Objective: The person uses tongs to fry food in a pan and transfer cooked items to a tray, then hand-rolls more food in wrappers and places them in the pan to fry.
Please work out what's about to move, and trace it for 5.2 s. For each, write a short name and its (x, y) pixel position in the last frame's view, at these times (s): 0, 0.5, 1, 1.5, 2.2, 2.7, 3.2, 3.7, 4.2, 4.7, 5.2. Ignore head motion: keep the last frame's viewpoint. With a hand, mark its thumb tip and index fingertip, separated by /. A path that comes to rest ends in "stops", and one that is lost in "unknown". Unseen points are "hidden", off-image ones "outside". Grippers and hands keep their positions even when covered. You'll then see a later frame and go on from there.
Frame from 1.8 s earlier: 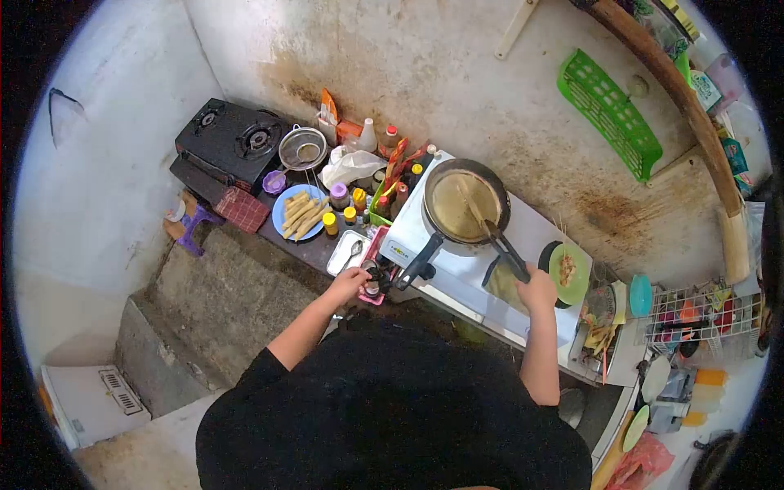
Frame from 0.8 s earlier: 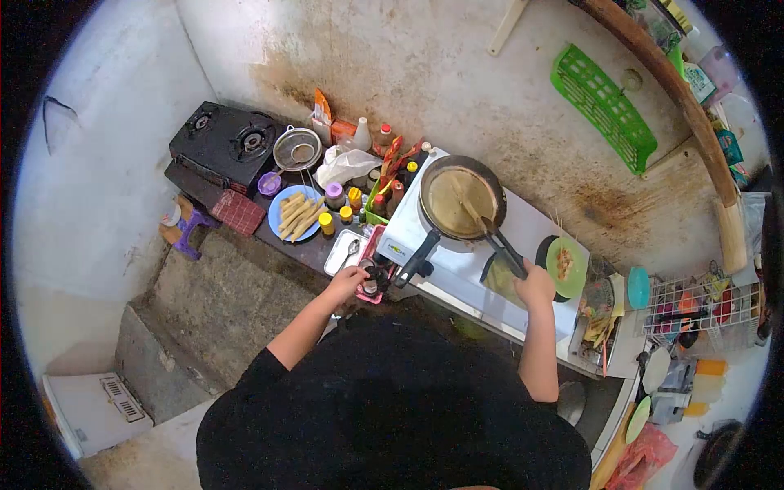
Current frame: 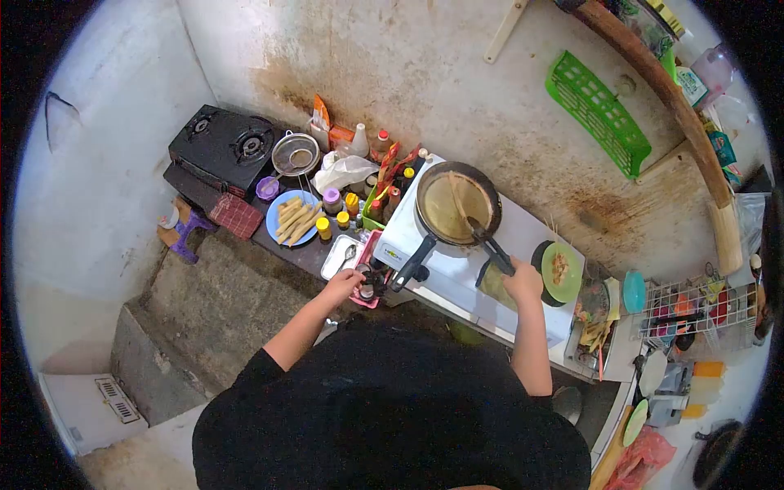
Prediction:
black metal tongs: (490, 246) (494, 245) (495, 245) (492, 247) (495, 253) (495, 255) (497, 255) (496, 254) (501, 256) (476, 241) (473, 229)
golden fried spring roll: (458, 198) (463, 200) (463, 197) (463, 200) (467, 222) (463, 213) (462, 210) (459, 209) (452, 211) (454, 209) (457, 205)
left hand: (362, 277)/(364, 280) (363, 276)/(366, 280) (364, 278)/(367, 281) (364, 280)/(368, 285) (369, 286)/(372, 291) (379, 274)/(383, 279) (374, 274)/(377, 277) (369, 273)/(372, 278) (368, 272)/(371, 274) (344, 273)/(349, 276) (331, 273)/(337, 275)
right hand: (506, 279)/(513, 258) (509, 277)/(514, 259) (510, 276)/(516, 257) (506, 280)/(515, 260) (508, 286)/(509, 278) (507, 288)/(508, 278) (511, 285)/(515, 269) (507, 288)/(517, 269) (512, 290)/(524, 271) (487, 279)/(497, 264) (488, 271)/(496, 246)

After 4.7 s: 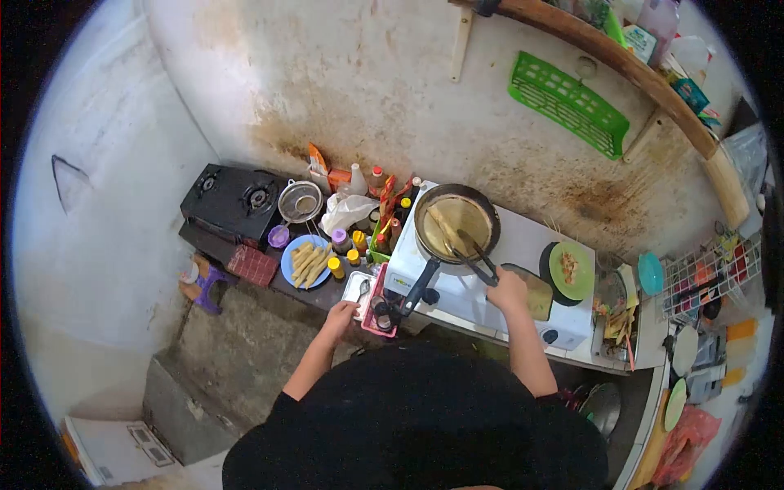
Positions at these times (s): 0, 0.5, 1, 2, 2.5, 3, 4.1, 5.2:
black metal tongs: (473, 256) (468, 245) (491, 248) (490, 245) (468, 248) (469, 247) (483, 268) (498, 284)
golden fried spring roll: (446, 229) (448, 225) (450, 221) (454, 226) (441, 224) (450, 219) (469, 214) (492, 240)
left hand: (354, 305)/(359, 307) (342, 307)/(348, 307) (349, 294)/(354, 296) (350, 309)/(355, 311) (346, 326)/(351, 328) (352, 322)/(357, 325) (363, 306)/(368, 309) (373, 303)/(377, 307)
right hand: (489, 290)/(498, 274) (488, 282)/(492, 257) (502, 276)/(511, 262) (517, 259)/(516, 264) (491, 264)/(489, 270) (485, 274)/(484, 275) (483, 306)/(498, 291) (499, 323)/(514, 310)

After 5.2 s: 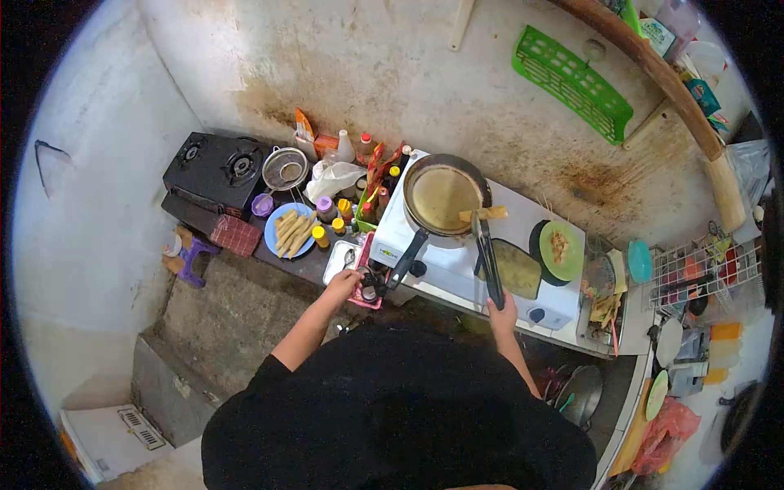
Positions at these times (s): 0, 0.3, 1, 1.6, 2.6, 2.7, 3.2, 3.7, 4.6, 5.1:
black metal tongs: (488, 260) (496, 238) (499, 226) (496, 231) (501, 224) stops
golden fried spring roll: (484, 214) (487, 191) (476, 179) (482, 185) (495, 180) stops
right hand: (488, 299)/(503, 287) (501, 276)/(514, 266) (511, 259)/(522, 246) (502, 267)/(517, 252) (503, 257)/(517, 248) (504, 255)/(517, 247) (505, 256)/(518, 248) (506, 255)/(518, 249) (506, 249)/(518, 244) (506, 256)/(520, 249)

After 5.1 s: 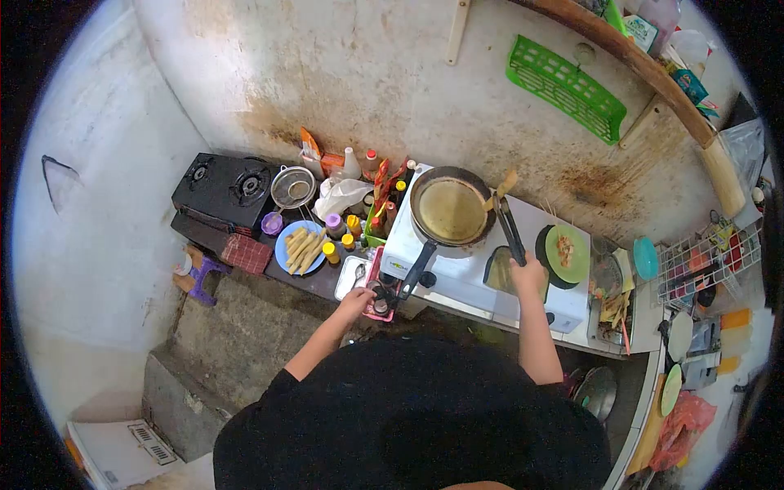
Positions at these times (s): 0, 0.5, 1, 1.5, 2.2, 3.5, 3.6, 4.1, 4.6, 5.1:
black metal tongs: (510, 229) (513, 230) (504, 219) (503, 214) (499, 210) (498, 246) (498, 242) (499, 245) (506, 250) (490, 241)
golden fried spring roll: (501, 190) (507, 194) (492, 180) (492, 176) (486, 170) (488, 210) (487, 209) (480, 223) (473, 229) (445, 221)
right hand: (512, 262)/(526, 254) (517, 261)/(531, 254) (508, 249)/(519, 242) (507, 243)/(518, 236) (502, 236)/(514, 229) (498, 277)/(507, 272) (499, 272)/(507, 268) (510, 269)/(510, 274) (520, 265)/(523, 276) (506, 254)/(510, 265)

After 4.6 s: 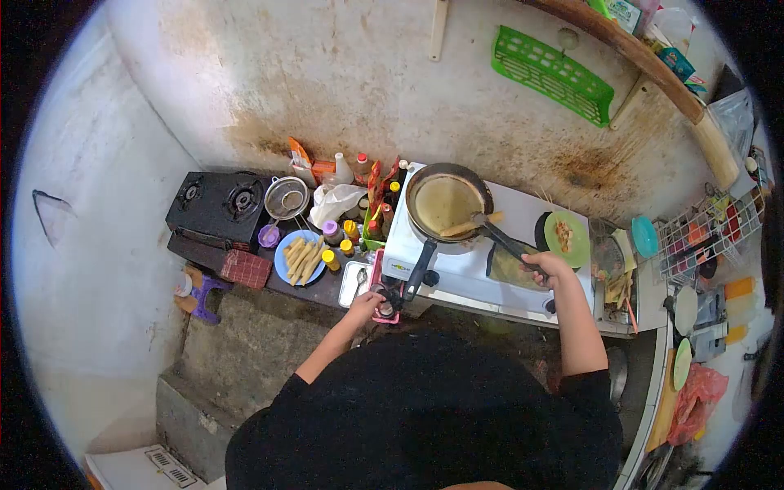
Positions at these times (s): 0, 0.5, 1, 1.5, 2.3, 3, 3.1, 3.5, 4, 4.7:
black metal tongs: (507, 243) (490, 235) (472, 234) (483, 218) (491, 219) (496, 218) (496, 218) (496, 217) (499, 210) (483, 227)
golden fried spring roll: (472, 224) (445, 219) (443, 208) (460, 176) (469, 175) (480, 173) (481, 173) (482, 173) (485, 157) (468, 172)
right hand: (522, 256)/(527, 266) (508, 246)/(512, 257) (483, 246)/(484, 253) (489, 251)/(499, 238) (498, 253)/(511, 236) (500, 249)/(514, 235) (500, 249)/(514, 235) (498, 249)/(513, 235) (499, 248)/(514, 232) (483, 262)/(499, 247)

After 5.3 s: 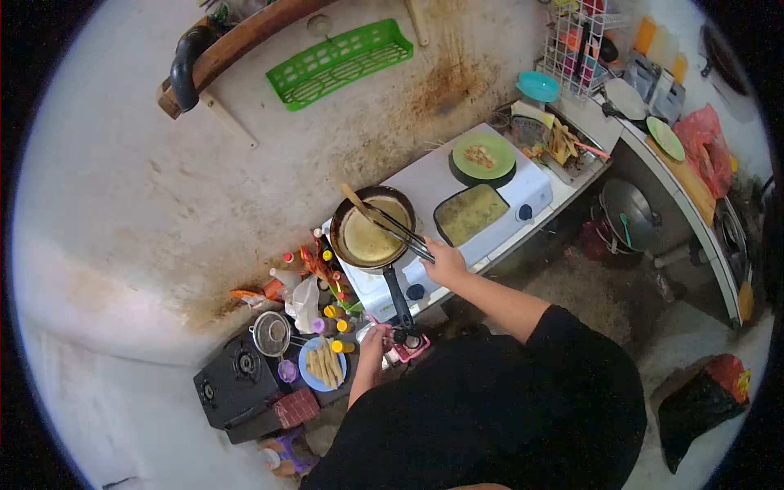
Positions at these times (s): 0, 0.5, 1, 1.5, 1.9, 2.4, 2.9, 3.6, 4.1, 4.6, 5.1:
black metal tongs: (401, 233) (390, 236) (435, 223) (612, 144) (624, 148) (608, 146) (612, 147) (597, 119) (578, 114) (584, 115) (584, 115)
golden fried spring roll: (358, 202) (351, 207) (381, 196) (546, 110) (596, 120) (581, 132) stops
left hand: (383, 327)/(391, 328) (425, 327)/(432, 330) (479, 315)/(484, 315) (587, 270)/(589, 273) (614, 223)/(614, 228) (604, 174)/(605, 180) (617, 175)/(618, 177) (609, 168)/(609, 172) (592, 176)/(593, 181) (609, 165)/(609, 170) (661, 153)/(661, 158)
right hand: (424, 262)/(427, 237) (415, 264)/(418, 240) (442, 237)/(447, 246) (618, 167)/(614, 170) (624, 176)/(630, 168) (611, 176)/(616, 164) (618, 179)/(620, 166) (601, 139)/(603, 131) (584, 138)/(587, 128) (636, 122)/(635, 115) (667, 138)/(668, 141)

